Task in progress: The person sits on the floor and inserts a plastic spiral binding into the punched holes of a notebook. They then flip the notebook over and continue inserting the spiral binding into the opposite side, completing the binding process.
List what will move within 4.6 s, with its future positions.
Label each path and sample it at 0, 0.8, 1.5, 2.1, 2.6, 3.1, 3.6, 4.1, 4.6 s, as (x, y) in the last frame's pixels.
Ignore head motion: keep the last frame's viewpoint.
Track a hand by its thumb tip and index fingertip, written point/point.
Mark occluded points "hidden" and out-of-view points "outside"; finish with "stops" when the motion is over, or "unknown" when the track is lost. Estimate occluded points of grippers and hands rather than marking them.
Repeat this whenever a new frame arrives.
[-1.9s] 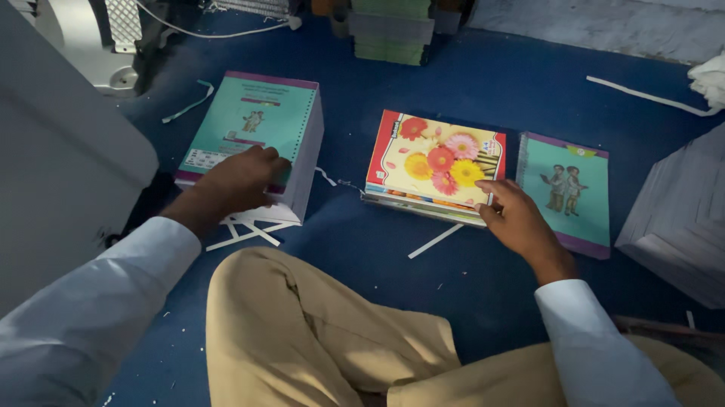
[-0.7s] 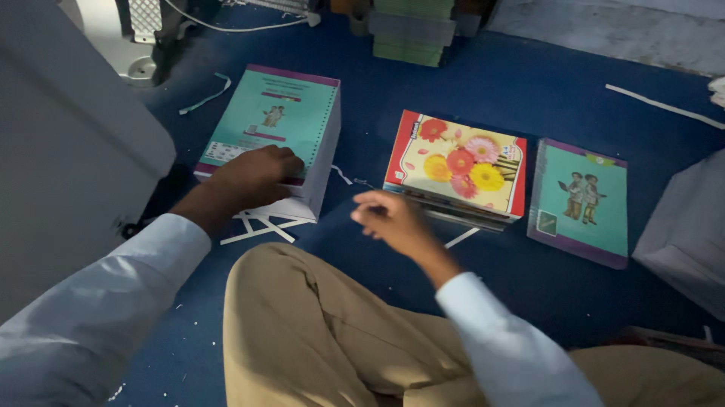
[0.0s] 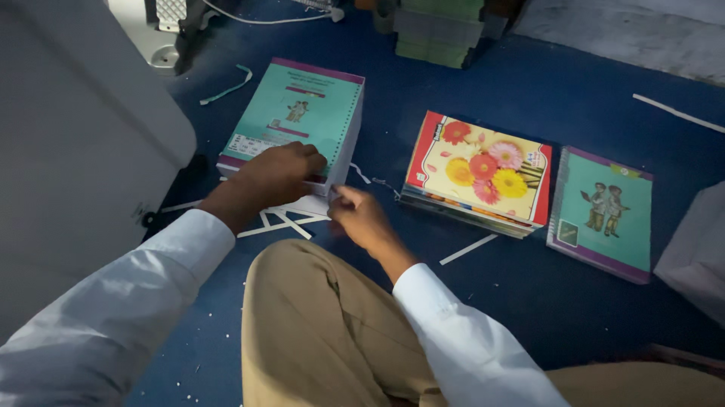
teal punched notebook with purple borders: (294, 119) (295, 120) (297, 118) (297, 116) (289, 119) (334, 34) (420, 70) (519, 104) (557, 104)
left hand: (311, 190)/(318, 170) (311, 190)/(319, 171) (317, 191)/(316, 170) (343, 149)/(331, 149) (329, 144)/(329, 133) (311, 73)/(310, 64) (408, 21)/(396, 22) (478, 91)/(481, 82) (493, 111)/(494, 96)
right hand: (333, 214)/(334, 189) (338, 208)/(329, 188) (345, 164)/(330, 171) (329, 176)/(326, 175) (328, 168)/(319, 170) (370, 156)/(363, 150) (470, 127)/(461, 131) (545, 145)/(539, 127) (561, 148)/(592, 121)

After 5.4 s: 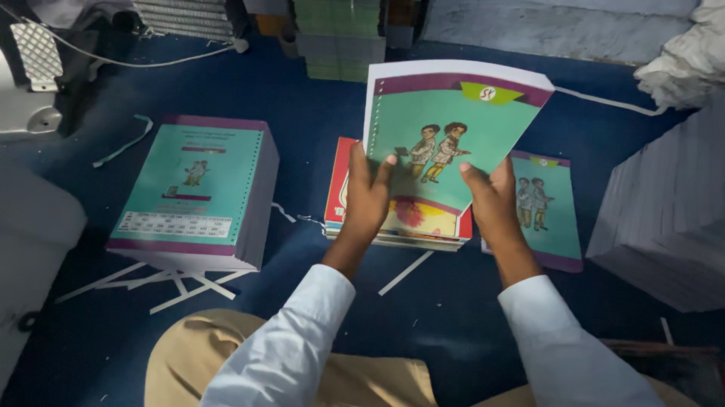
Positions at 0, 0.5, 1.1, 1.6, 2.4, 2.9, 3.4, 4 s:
teal punched notebook with purple borders: (444, 138) (442, 140) (441, 139) (408, 149) (409, 187) (410, 191) (421, 186) (439, 152)
left hand: (391, 155)/(379, 139) (392, 162)/(378, 145) (392, 159)/(381, 145) (381, 178)/(376, 166) (397, 206)/(387, 195) (385, 202)/(378, 192) (329, 132)/(343, 159) (364, 164)/(362, 149)
right hand: (463, 164)/(474, 137) (460, 169)/(475, 138) (459, 168)/(474, 141) (446, 145)/(445, 123) (492, 190)/(473, 196) (459, 216)/(463, 199) (478, 205)/(470, 189) (494, 179)/(500, 163)

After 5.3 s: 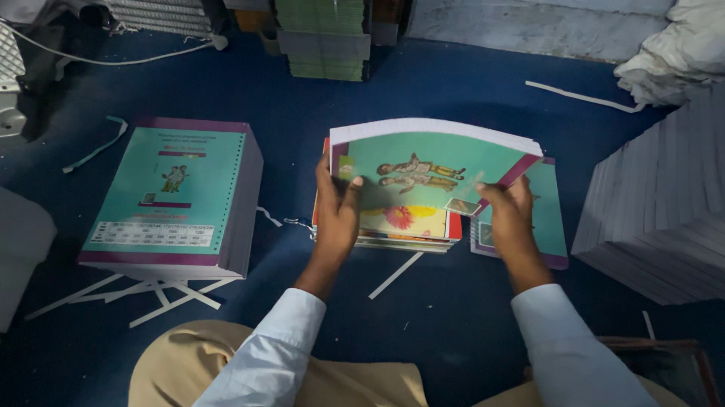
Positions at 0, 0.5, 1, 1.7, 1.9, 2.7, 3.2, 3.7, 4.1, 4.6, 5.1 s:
teal punched notebook with purple borders: (425, 170) (424, 167) (414, 169) (405, 195) (404, 195) (401, 199) (438, 209) stops
left hand: (362, 178)/(333, 147) (356, 177)/(342, 161) (352, 167)/(338, 155) (349, 190)/(335, 184) (350, 190)/(336, 185) (353, 189)/(311, 163) (402, 182)/(367, 150) (570, 259)/(562, 241) (655, 301)/(633, 287) (687, 311)/(665, 301) (624, 285)/(610, 282)
right hand: (482, 186)/(487, 166) (477, 188)/(486, 170) (470, 176)/(474, 157) (454, 199)/(459, 184) (452, 201)/(458, 188) (450, 197)/(477, 175) (568, 179)/(562, 170) outside (701, 374)/(688, 376) (672, 394)/(666, 392) outside/(716, 342)

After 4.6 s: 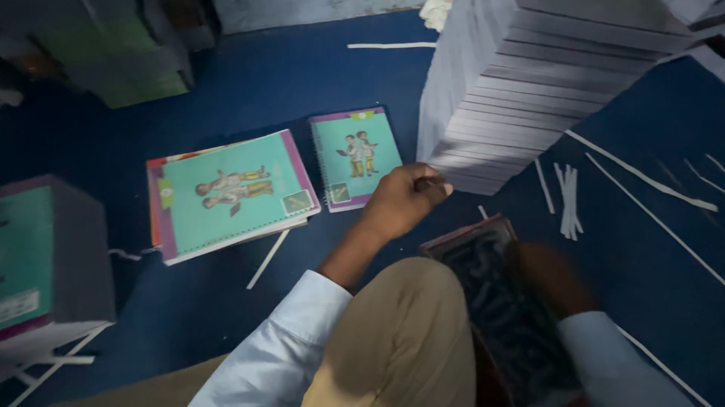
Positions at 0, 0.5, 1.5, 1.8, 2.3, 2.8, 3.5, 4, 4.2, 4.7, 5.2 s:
clear plastic spiral coil: hidden (480, 204) (264, 190) (268, 190) (249, 205) (241, 211) (256, 224) (265, 199) (265, 187) (266, 175) (270, 192)
left hand: (449, 191)/(441, 190) (393, 189)/(393, 192) (265, 204)/(266, 188) (252, 196)/(266, 213) (245, 214)/(244, 203) (210, 213)/(217, 211) (237, 226)/(255, 222) (185, 214)/(202, 219) (157, 213)/(161, 228) (105, 224)/(111, 232) (189, 220)/(206, 219)
right hand: (508, 261)/(508, 262) (500, 205)/(499, 207) (296, 193)/(286, 185) (288, 203)/(282, 196) (277, 203)/(270, 201) (317, 165)/(305, 174) (286, 200)/(294, 207) (354, 147)/(352, 150) (387, 131)/(385, 135) (416, 125)/(418, 128) (359, 136)/(360, 141)

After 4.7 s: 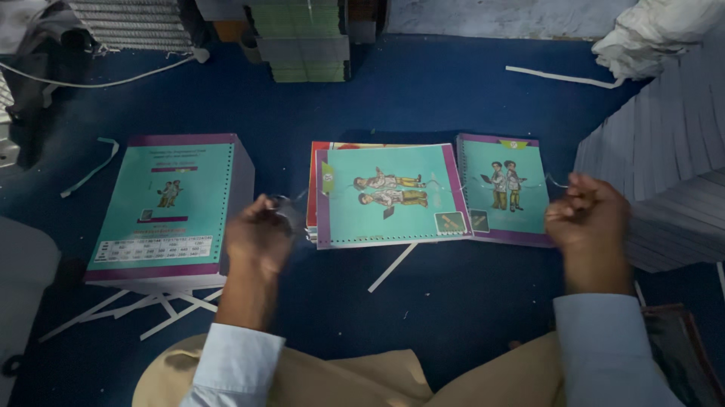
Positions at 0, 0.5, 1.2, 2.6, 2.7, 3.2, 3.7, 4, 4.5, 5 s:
clear plastic spiral coil: (410, 190) (410, 207) (390, 218) (403, 220) (408, 221) (417, 230) (410, 223) (405, 217) (421, 229) (406, 203)
left hand: (259, 197)/(264, 207) (333, 216)/(345, 218) (380, 216)/(387, 224) (387, 234)/(383, 222) (386, 233)/(383, 223) (383, 250)/(391, 242) (364, 235)/(381, 229) (364, 238)/(376, 239) (397, 251)/(387, 258) (343, 200)/(350, 212)
right hand: (581, 177)/(582, 180) (516, 174)/(516, 179) (423, 204)/(426, 199) (452, 195)/(449, 192) (465, 186)/(463, 183) (483, 178)/(484, 175) (479, 181)/(478, 179) (475, 181)/(472, 181) (475, 180)/(475, 181) (490, 175)/(488, 176)

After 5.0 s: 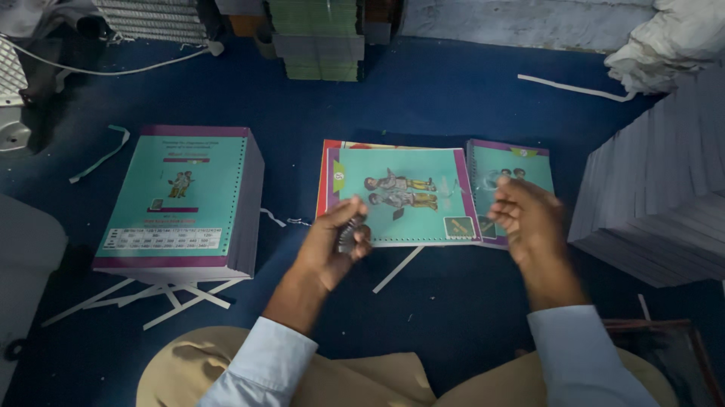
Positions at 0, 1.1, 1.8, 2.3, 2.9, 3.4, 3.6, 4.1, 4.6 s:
clear plastic spiral coil: (417, 203) (418, 207) (403, 219) (413, 223) (424, 214) (417, 214) (420, 209) (418, 213) (413, 189)
left hand: (355, 198)/(361, 209) (389, 221)/(394, 234) (389, 214)/(398, 232) (409, 230)/(411, 230) (396, 217)/(390, 219) (409, 235)/(392, 218) (405, 234)/(391, 222) (385, 224)/(393, 224) (317, 194)/(318, 202)
right hand: (502, 181)/(500, 182) (461, 192)/(457, 187) (412, 228)/(407, 217) (420, 221)/(417, 216) (446, 204)/(445, 198) (442, 205)/(438, 199) (467, 190)/(463, 186) (469, 190)/(465, 187) (516, 175)/(516, 181)

